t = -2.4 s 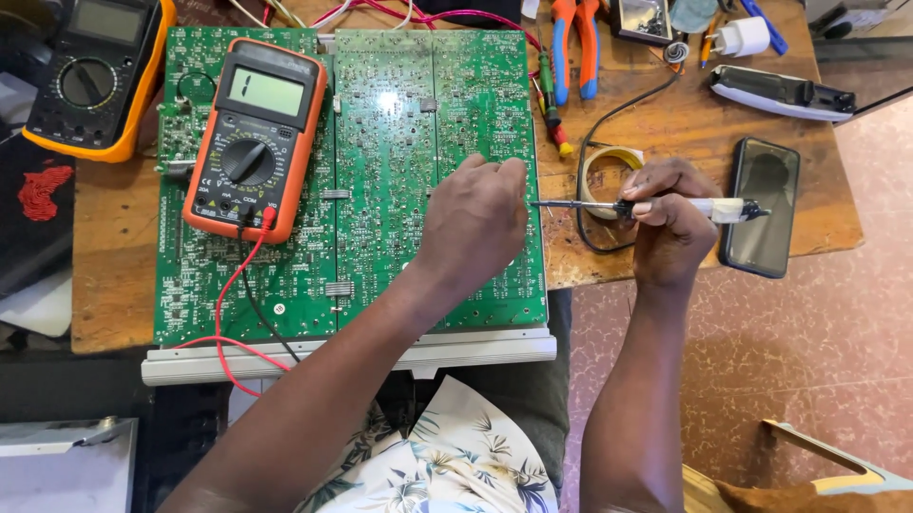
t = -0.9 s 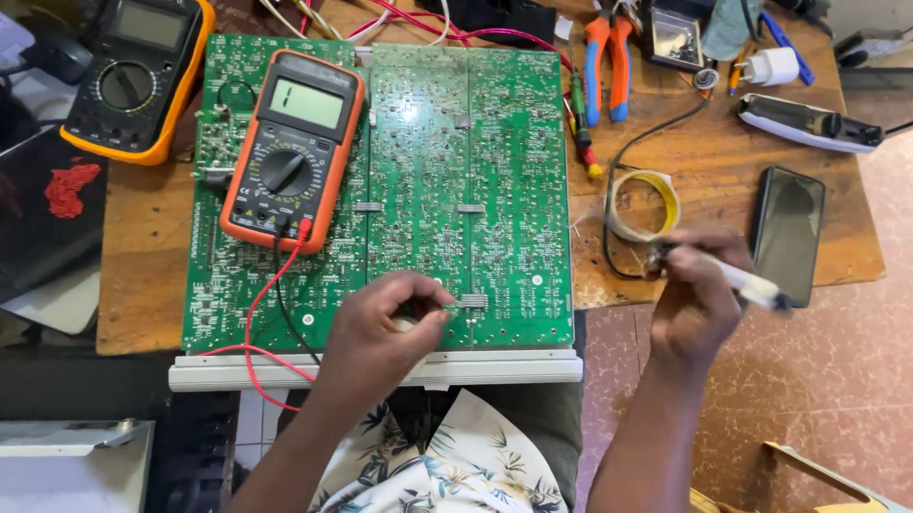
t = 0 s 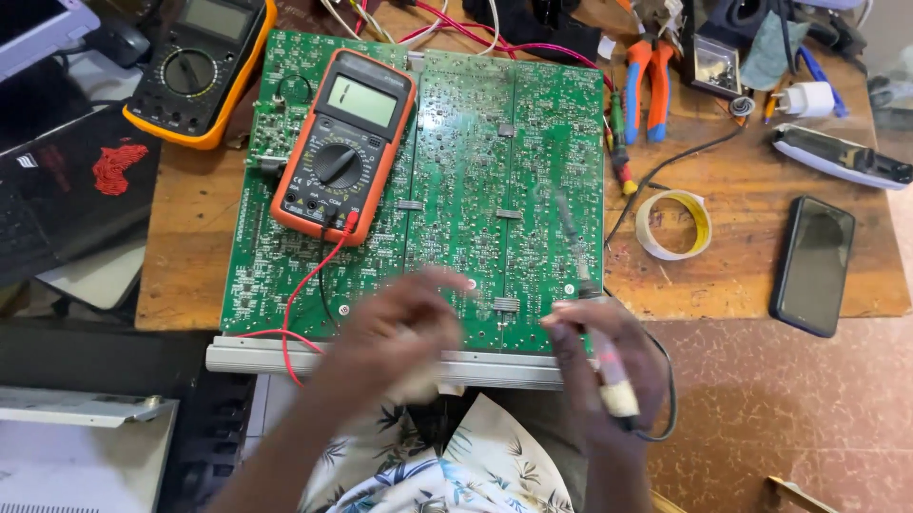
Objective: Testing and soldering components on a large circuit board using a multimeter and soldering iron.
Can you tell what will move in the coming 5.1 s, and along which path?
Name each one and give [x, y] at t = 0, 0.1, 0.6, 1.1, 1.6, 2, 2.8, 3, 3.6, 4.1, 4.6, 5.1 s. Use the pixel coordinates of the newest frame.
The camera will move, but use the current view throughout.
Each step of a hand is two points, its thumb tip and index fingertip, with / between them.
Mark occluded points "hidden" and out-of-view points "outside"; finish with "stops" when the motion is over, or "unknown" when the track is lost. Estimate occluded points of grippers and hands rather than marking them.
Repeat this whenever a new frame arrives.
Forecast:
soldering iron with taped white handle: [598, 328] [630, 315] [648, 321] [787, 348] [868, 385] [700, 350] [444, 178] [462, 152] [366, 189] [400, 176] [371, 185] [373, 186]
red-orange multimeter with test leads: [344, 147] [344, 147] [351, 141] [474, 151] [685, 170] [640, 200] stops
white spool of solder wire: [417, 382] [413, 372] [394, 321] [374, 269] hidden hidden [208, 266] [208, 272] [303, 304] [216, 186] hidden hidden
left hand: [459, 334]/[474, 299] [324, 221]/[352, 199] [381, 231]/[301, 149] [421, 204]/[419, 175] [658, 218]/[651, 179] [398, 261]/[414, 254] [200, 206]/[217, 189] [198, 214]/[220, 197] [351, 241]/[339, 278] [250, 157]/[251, 139] [280, 122]/[282, 116] [284, 115]/[286, 120]
right hand: [551, 326]/[562, 317] [584, 319]/[603, 305] [613, 320]/[623, 309] [752, 341]/[772, 332] [833, 394]/[866, 370] [696, 378]/[701, 343] [433, 182]/[437, 160] [459, 155]/[461, 136] [349, 229]/[348, 192] [389, 180]/[402, 160] [363, 191]/[370, 166] [364, 185]/[377, 171]

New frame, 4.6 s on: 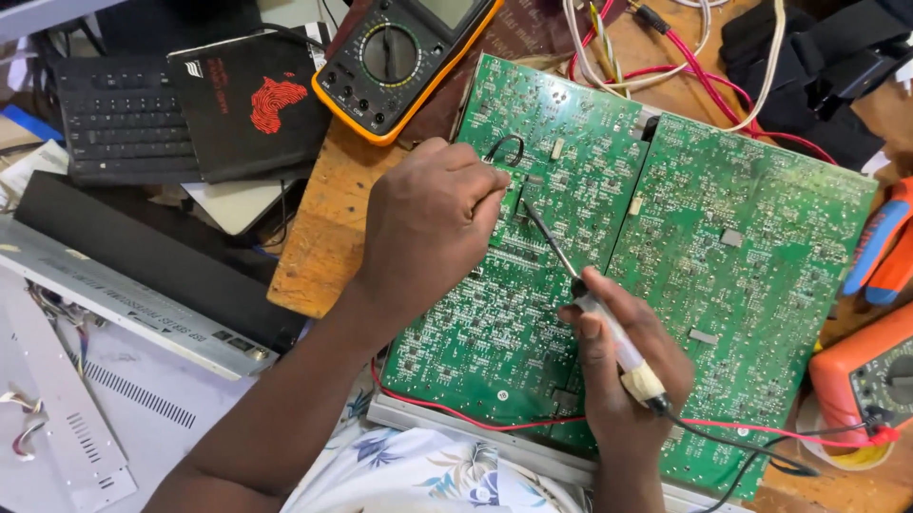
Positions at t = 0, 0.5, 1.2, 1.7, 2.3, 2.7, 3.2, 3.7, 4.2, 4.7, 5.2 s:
soldering iron with taped white handle: [595, 311] [594, 307] [589, 307] [597, 302] [599, 304] [598, 304] [596, 303] [625, 306] [632, 294] [646, 302] [709, 328]
white spool of solder wire: hidden hidden hidden hidden hidden hidden [456, 199] [456, 198] [436, 138] [436, 123] [435, 108]
left hand: [499, 188]/[504, 184] [504, 178]/[504, 184] [507, 176]/[506, 181] [507, 175]/[506, 181] [505, 175]/[503, 183] [506, 177]/[504, 185] [479, 174]/[495, 176] [477, 175]/[493, 177] [455, 84]/[472, 83] [518, 65]/[513, 49] [499, 47]/[493, 73]
right hand: [587, 319]/[595, 280] [592, 314]/[594, 277] [592, 304]/[593, 270] [609, 302]/[597, 270] [609, 305]/[598, 272] [604, 304]/[596, 269] [603, 308]/[596, 270] [635, 309]/[633, 276] [652, 308]/[644, 268] [667, 320]/[655, 275] [754, 356]/[721, 306]

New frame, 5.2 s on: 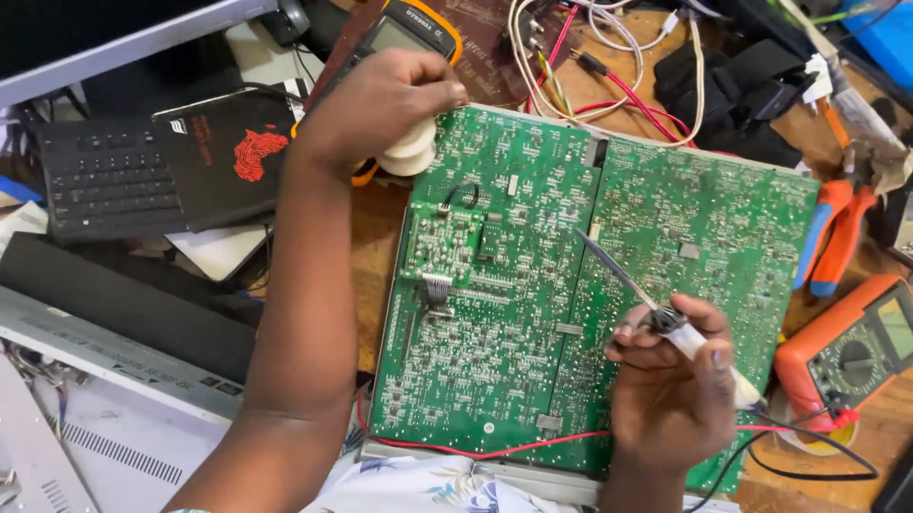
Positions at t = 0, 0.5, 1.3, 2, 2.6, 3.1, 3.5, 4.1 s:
soldering iron with taped white handle: [673, 328] [703, 335] [602, 193] [560, 191] [554, 198] [557, 194] [541, 197] [548, 198]
white spool of solder wire: [408, 148] [399, 126] [412, 142] [417, 150] stops
left hand: [461, 93]/[458, 115] [460, 80]/[452, 99] [449, 100]/[456, 108] [439, 112]/[442, 115] [441, 128]/[442, 125] [444, 130]/[445, 128] [443, 127]/[443, 128] [446, 127]/[450, 130]
right hand: [714, 349]/[681, 307] [753, 350]/[709, 316] [611, 200]/[603, 165] [562, 190]/[559, 167] [553, 204]/[555, 174] [560, 198]/[559, 172] [540, 203]/[547, 170] [547, 202]/[549, 176]

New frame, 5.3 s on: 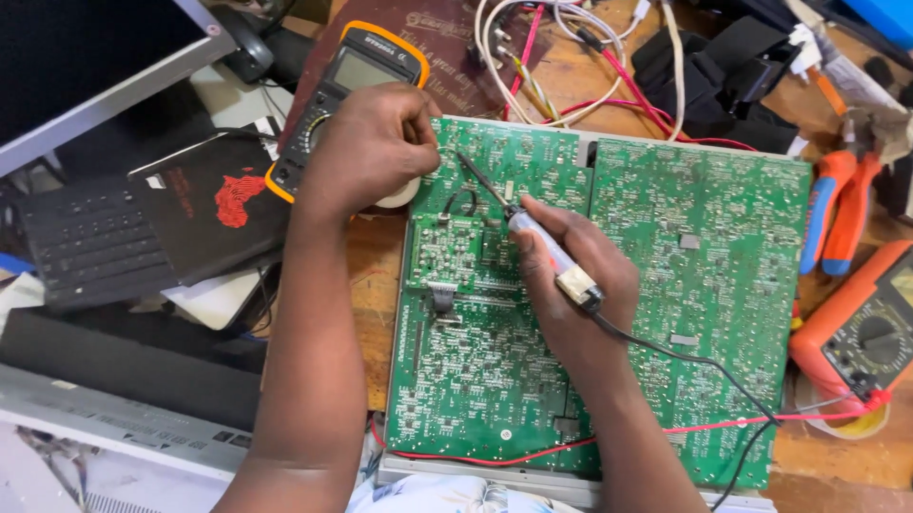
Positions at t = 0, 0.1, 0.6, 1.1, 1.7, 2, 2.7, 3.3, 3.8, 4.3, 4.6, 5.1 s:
white spool of solder wire: [399, 191] [398, 193] [397, 192] [394, 195] [398, 197] [400, 198] [397, 197] [400, 197] [391, 189] [389, 181] [373, 170] [377, 174]
left hand: [424, 157]/[427, 160] [421, 158]/[426, 162] [419, 158]/[418, 161] [416, 159]/[411, 160] [419, 160]/[413, 162] [419, 158]/[412, 162] [417, 160]/[413, 163] [421, 159]/[417, 159] [412, 150]/[416, 150] [410, 143]/[418, 142] [397, 125]/[413, 127] [398, 134]/[412, 133]
right hand: [524, 235]/[526, 207] [523, 235]/[525, 206] [532, 233]/[534, 202] [513, 241]/[527, 219] [514, 243]/[526, 216] stops

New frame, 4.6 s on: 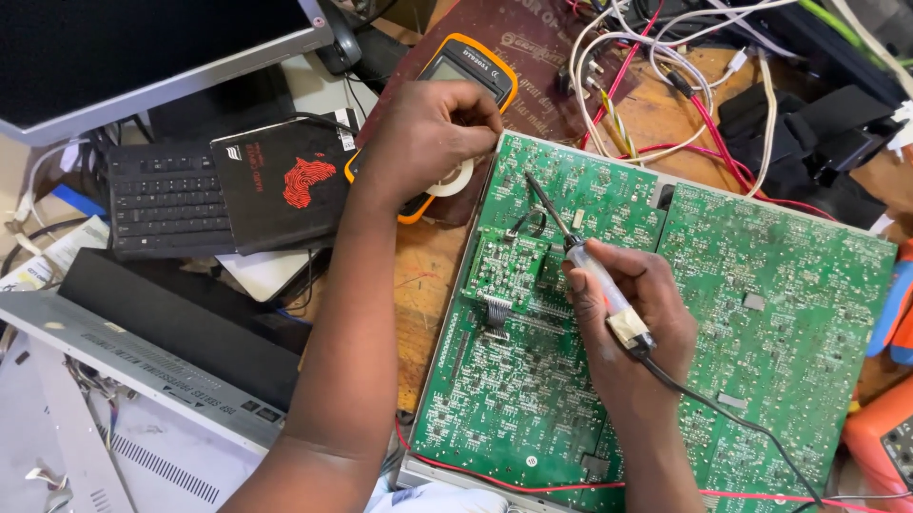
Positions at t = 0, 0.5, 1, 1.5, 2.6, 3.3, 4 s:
soldering iron with taped white handle: [586, 262] [592, 262] [579, 237] stops
left hand: [484, 136]/[498, 141] [482, 145]/[495, 146] [480, 150]/[498, 152] [480, 147]/[498, 156] stops
right hand: [575, 278]/[595, 250] [580, 276]/[599, 246] [576, 254]/[583, 221] [571, 259]/[583, 220] [570, 264]/[582, 225] [570, 264]/[583, 225] [578, 256]/[590, 221]

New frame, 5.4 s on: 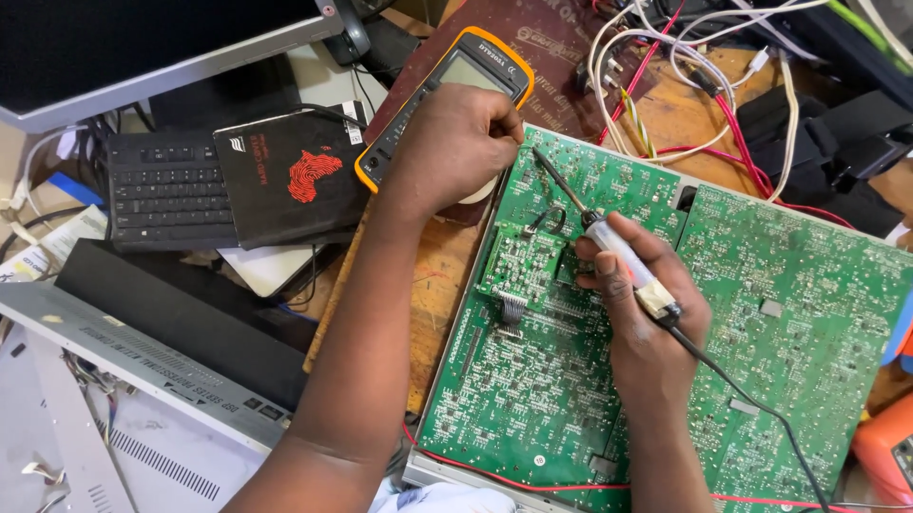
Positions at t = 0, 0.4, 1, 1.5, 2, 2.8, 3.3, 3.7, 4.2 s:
white spool of solder wire: [478, 188] [476, 190] [480, 190] [480, 192] [480, 191] [476, 183] [477, 166] [485, 175] [487, 178]
left hand: [503, 145]/[518, 153] [504, 146]/[518, 154] [505, 145]/[520, 154] [506, 145]/[521, 154] [506, 147]/[520, 155] [504, 142]/[520, 144] [502, 120]/[514, 116] [506, 131]/[527, 133] [508, 135]/[524, 143]

